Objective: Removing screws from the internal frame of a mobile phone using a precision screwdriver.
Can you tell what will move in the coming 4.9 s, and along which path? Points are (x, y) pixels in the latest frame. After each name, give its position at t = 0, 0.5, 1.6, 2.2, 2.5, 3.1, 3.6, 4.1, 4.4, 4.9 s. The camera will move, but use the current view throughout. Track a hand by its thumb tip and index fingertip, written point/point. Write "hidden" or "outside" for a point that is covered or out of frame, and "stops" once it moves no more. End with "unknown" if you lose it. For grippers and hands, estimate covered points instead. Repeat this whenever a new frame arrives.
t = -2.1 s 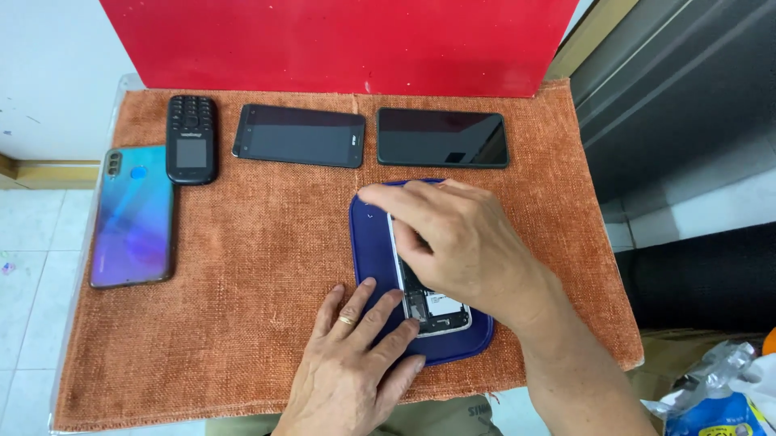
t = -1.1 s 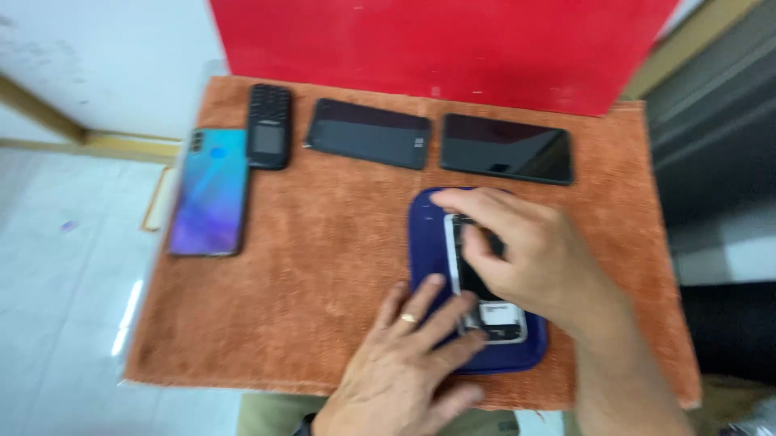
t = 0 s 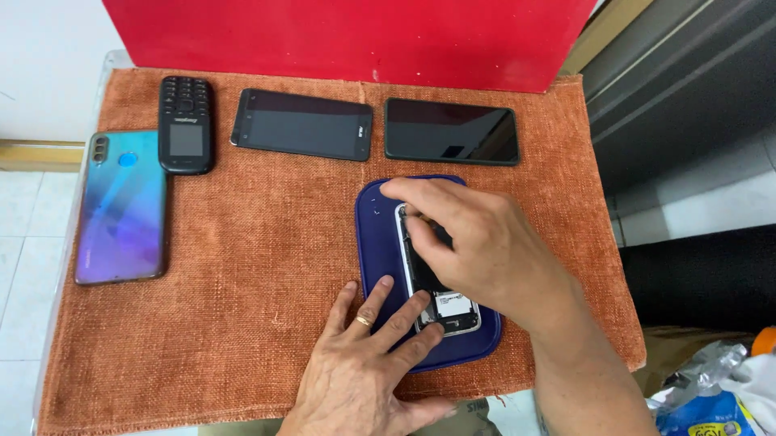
small precision screwdriver: (420, 214) hidden (426, 217) (432, 221) (434, 220) (439, 216) hidden hidden hidden hidden
left hand: (456, 407)/(438, 328) (461, 403)/(441, 328) (450, 392)/(429, 336) (450, 412)/(449, 346) (459, 419)/(453, 345) (466, 388)/(449, 337) (498, 375)/(495, 334) (453, 387)/(447, 339) (452, 385)/(445, 340) (449, 381)/(445, 341)
right hand: (413, 216)/(383, 186) (409, 208)/(381, 186) (418, 211)/(383, 182) (409, 207)/(391, 179) (422, 218)/(391, 187) (415, 207)/(400, 179) (403, 201)/(377, 177) (395, 212)/(388, 190) (399, 218)/(357, 206) (402, 211)/(380, 197)

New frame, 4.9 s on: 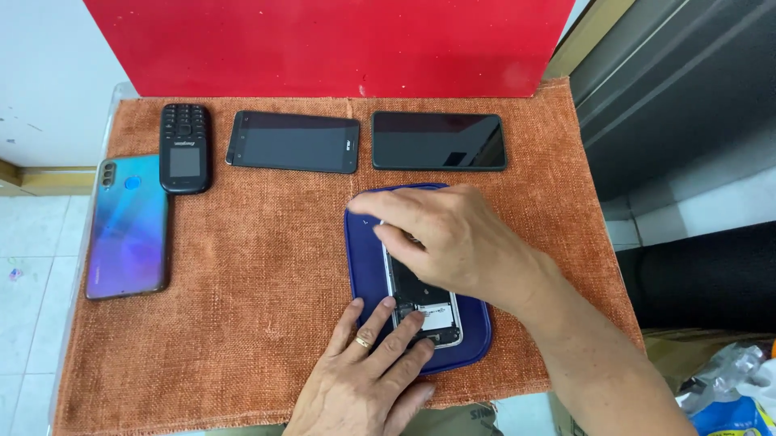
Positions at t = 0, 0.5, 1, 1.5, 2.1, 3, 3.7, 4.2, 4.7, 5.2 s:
left hand: (435, 385)/(432, 345) (434, 384)/(428, 346) (437, 385)/(429, 347) (448, 407)/(430, 344) (443, 393)/(427, 348) (433, 383)/(424, 352) stops
right hand: (378, 220)/(354, 208) (382, 227)/(343, 221) (387, 222)/(351, 220) (374, 227)/(349, 215) (388, 216)/(355, 211) (380, 222)/(348, 216) (377, 226)/(353, 213) (375, 234)/(343, 210) (358, 314)/(362, 168) (373, 234)/(344, 213)

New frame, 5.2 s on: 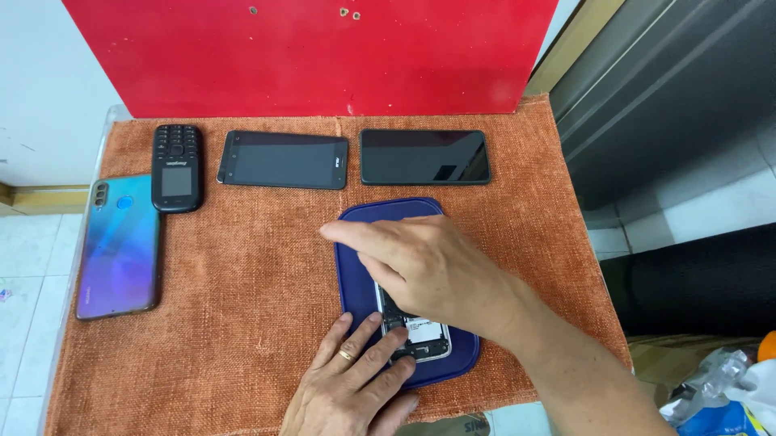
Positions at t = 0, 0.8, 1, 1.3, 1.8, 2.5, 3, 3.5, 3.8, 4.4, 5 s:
right hand: (360, 249)/(330, 229) (372, 243)/(330, 228) (362, 236)/(348, 214) (363, 234)/(341, 217) (370, 233)/(342, 214) (370, 231)/(341, 216) (361, 239)/(338, 220) (357, 239)/(333, 222) (353, 241)/(330, 223) (366, 239)/(328, 222) (357, 241)/(341, 216)

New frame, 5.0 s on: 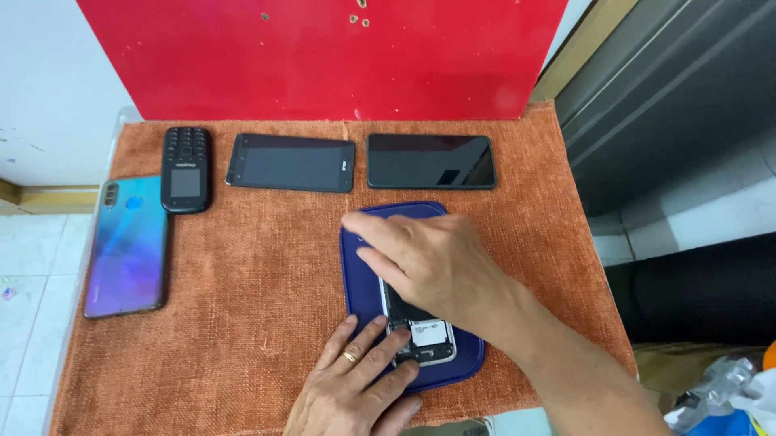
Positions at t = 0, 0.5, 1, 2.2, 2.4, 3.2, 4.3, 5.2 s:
right hand: (365, 245)/(350, 220) (370, 247)/(343, 228) (372, 240)/(343, 226) (367, 245)/(352, 217) (379, 248)/(338, 231) (374, 245)/(348, 221) (376, 250)/(342, 221) (382, 246)/(336, 233)

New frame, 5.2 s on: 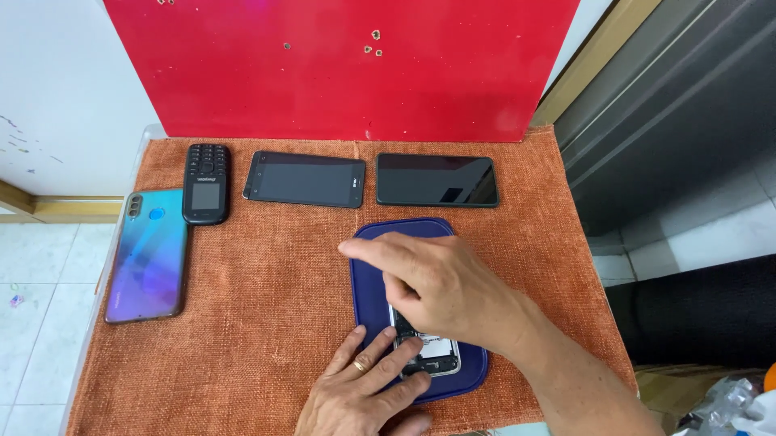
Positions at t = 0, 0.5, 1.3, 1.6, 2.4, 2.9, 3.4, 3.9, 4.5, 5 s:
left hand: (431, 414)/(425, 379) (417, 401)/(431, 379) (424, 406)/(428, 377) (435, 410)/(424, 373) outside/(436, 368) (437, 415)/(426, 378) (431, 405)/(423, 376) (431, 407)/(421, 376) (422, 421)/(411, 345) (440, 402)/(418, 334)
right hand: (391, 257)/(349, 243) (386, 261)/(368, 238) (378, 253)/(411, 267) (400, 254)/(385, 263) (387, 269)/(374, 232) (374, 256)/(378, 231) (388, 252)/(403, 261) (387, 254)/(362, 242) (379, 250)/(361, 234) (375, 240)/(352, 224)

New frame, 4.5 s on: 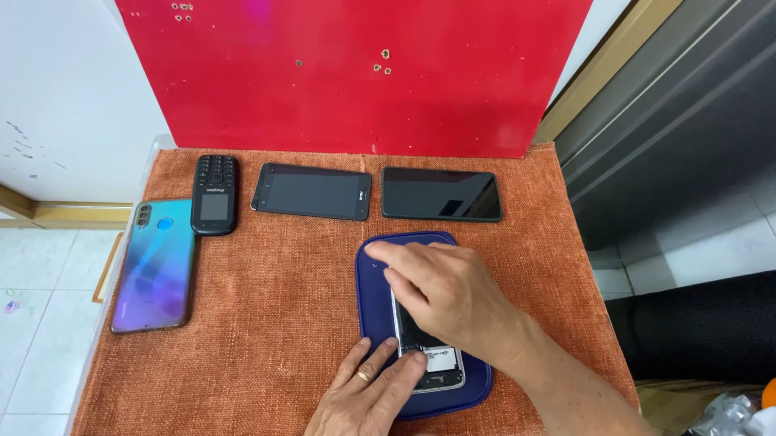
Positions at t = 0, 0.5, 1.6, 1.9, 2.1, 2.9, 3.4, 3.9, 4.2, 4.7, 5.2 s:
left hand: (428, 435)/(418, 358) (446, 416)/(424, 348) (446, 404)/(425, 338) (418, 402)/(401, 377) (421, 399)/(400, 374) (435, 410)/(402, 346) (443, 427)/(420, 359) outside/(422, 358) outside/(424, 363) outside/(418, 358) (435, 419)/(415, 362)
right hand: (388, 264)/(372, 248) (385, 254)/(364, 239) (398, 251)/(384, 227) (397, 262)/(378, 239) (388, 270)/(369, 246) (397, 269)/(374, 242) (388, 271)/(378, 247) (401, 267)/(372, 239) (392, 266)/(376, 236) (391, 272)/(363, 251) (397, 267)/(373, 245)

